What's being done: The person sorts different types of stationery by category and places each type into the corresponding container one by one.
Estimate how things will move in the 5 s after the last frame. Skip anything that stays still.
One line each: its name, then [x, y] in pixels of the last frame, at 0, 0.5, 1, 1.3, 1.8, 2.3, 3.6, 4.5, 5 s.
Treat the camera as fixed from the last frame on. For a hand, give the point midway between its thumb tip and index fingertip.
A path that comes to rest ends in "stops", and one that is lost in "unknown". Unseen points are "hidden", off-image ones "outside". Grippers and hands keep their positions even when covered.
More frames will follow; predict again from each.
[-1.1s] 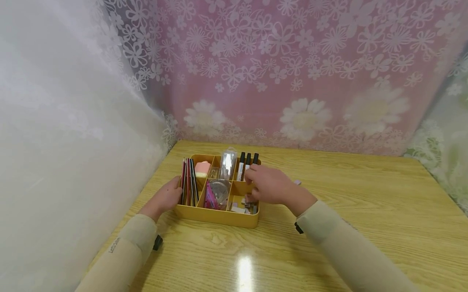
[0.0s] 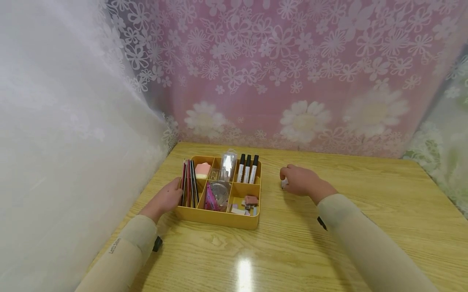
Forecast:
small white eraser: [284, 183] [282, 185] [282, 187] [277, 188] [259, 186] [251, 193] [252, 207] stops
small lavender eraser: [297, 184] [297, 184] [297, 184] [297, 184] [297, 184] [297, 184] hidden [293, 190] [288, 186]
right hand: [288, 183] [288, 185] [289, 187] [283, 187] [264, 189] [255, 195] [286, 179] [298, 190] [295, 186]

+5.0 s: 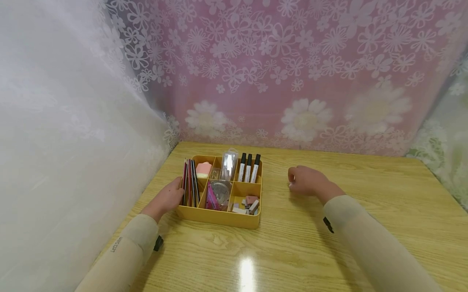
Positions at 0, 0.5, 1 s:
small lavender eraser: [290, 184] [276, 182] hidden
right hand: [296, 184] [280, 184] unknown

